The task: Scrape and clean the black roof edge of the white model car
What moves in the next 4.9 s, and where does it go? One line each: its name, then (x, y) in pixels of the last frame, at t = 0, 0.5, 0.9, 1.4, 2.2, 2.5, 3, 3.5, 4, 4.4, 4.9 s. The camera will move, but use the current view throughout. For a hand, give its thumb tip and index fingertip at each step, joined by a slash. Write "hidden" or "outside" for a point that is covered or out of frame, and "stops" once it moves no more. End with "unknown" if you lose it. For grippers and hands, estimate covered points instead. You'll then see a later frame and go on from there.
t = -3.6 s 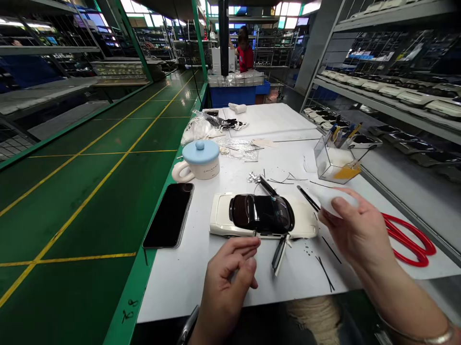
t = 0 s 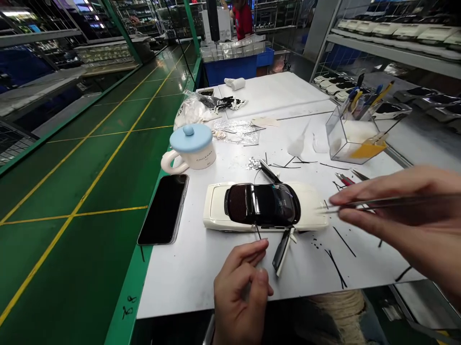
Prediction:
black metal tweezers: (393, 203) (327, 213) (317, 212) (318, 212) (312, 211) (314, 214) (313, 219) (307, 215) (311, 215) stops
short black trim strip: (259, 233) (259, 234) (260, 234) (264, 233) (265, 224) (265, 226) (264, 225) hidden hidden hidden hidden
left hand: (258, 267)/(274, 299) (261, 270)/(277, 301) (262, 270)/(277, 300) (254, 259)/(259, 255) (257, 222)/(247, 204) stops
right hand: (341, 209)/(362, 195) (277, 218)/(300, 224) (273, 217)/(294, 219) (278, 223)/(298, 220) (279, 226)/(293, 219) (279, 227)/(294, 222) (276, 229)/(294, 226) (275, 228)/(292, 224) (278, 227)/(296, 224) stops

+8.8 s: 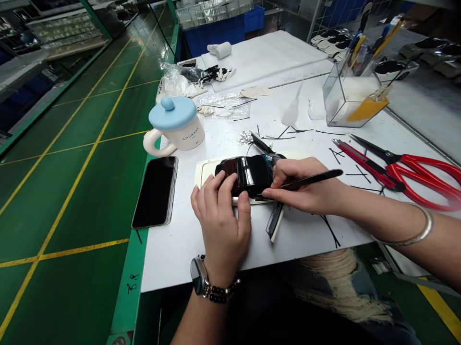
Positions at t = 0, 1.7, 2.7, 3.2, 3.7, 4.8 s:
black metal tweezers: (300, 183) outside (326, 214) (394, 130) (449, 62) (299, 182)
long thin dark rod: (389, 84) (358, 243) (266, 193) (330, 135) (396, 75) (382, 87)
left hand: (242, 194)/(236, 176) (216, 202)/(217, 182) (213, 205)/(216, 186) (280, 232)/(241, 185) (274, 226)/(237, 184) unknown
right hand: (265, 193)/(281, 193) (373, 244)/(385, 232) (284, 196)/(288, 182) unknown

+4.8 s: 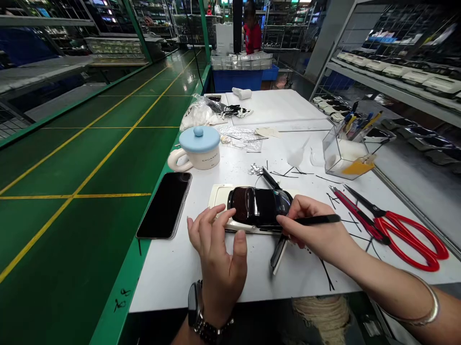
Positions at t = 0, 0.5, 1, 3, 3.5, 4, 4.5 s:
white model car with black roof: (261, 209) (261, 209) (261, 209) (286, 229) (335, 259) (294, 238) (297, 220)
black metal tweezers: (305, 221) (305, 228) (320, 244) hidden (391, 314) (367, 239) (443, 315)
right hand: (276, 216)/(294, 224) (278, 222)/(291, 229) (293, 242)/(301, 245) unknown

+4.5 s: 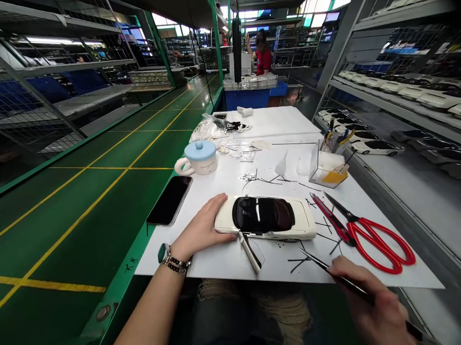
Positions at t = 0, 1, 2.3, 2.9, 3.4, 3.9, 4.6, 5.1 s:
white model car with black roof: (265, 217) (273, 231) (294, 241) (284, 228) (285, 224) (293, 217) (284, 219) (272, 221)
black metal tweezers: (357, 290) (385, 298) (357, 218) (366, 228) (359, 260) (373, 278) (298, 173) (264, 168)
left hand: (235, 237)/(228, 197) (266, 263)/(245, 220) (290, 277)/(272, 226) (271, 263)/(253, 217) (263, 260)/(250, 218) (300, 231)/(304, 235) (292, 253)/(293, 259) (289, 254)/(290, 260)
right hand: (379, 290)/(333, 276) (349, 284)/(360, 283) (346, 220)/(350, 217) (358, 234)/(363, 229) (348, 261)/(356, 259) (355, 276)/(366, 274) (286, 175)/(294, 176) (256, 173)/(260, 172)

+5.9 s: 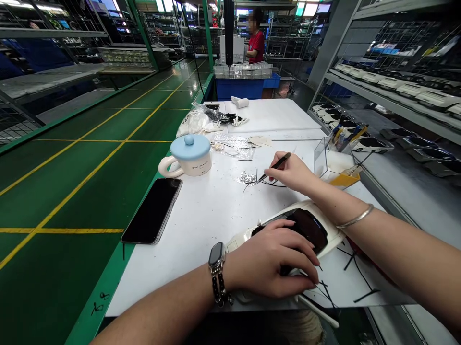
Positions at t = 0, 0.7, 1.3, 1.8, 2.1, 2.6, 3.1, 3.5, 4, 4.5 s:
black metal tweezers: (274, 167) (262, 164) (251, 163) (270, 159) (270, 166) (259, 165) (253, 164) (262, 163) (255, 163) (254, 164)
right hand: (265, 172)/(272, 171) (256, 170)/(262, 166) (250, 170)/(251, 163) (261, 166)/(268, 161) (263, 172)/(269, 168) (254, 172)/(258, 167) (252, 173)/(254, 166) (256, 171)/(260, 166) (252, 172)/(254, 166) (251, 172)/(253, 167)

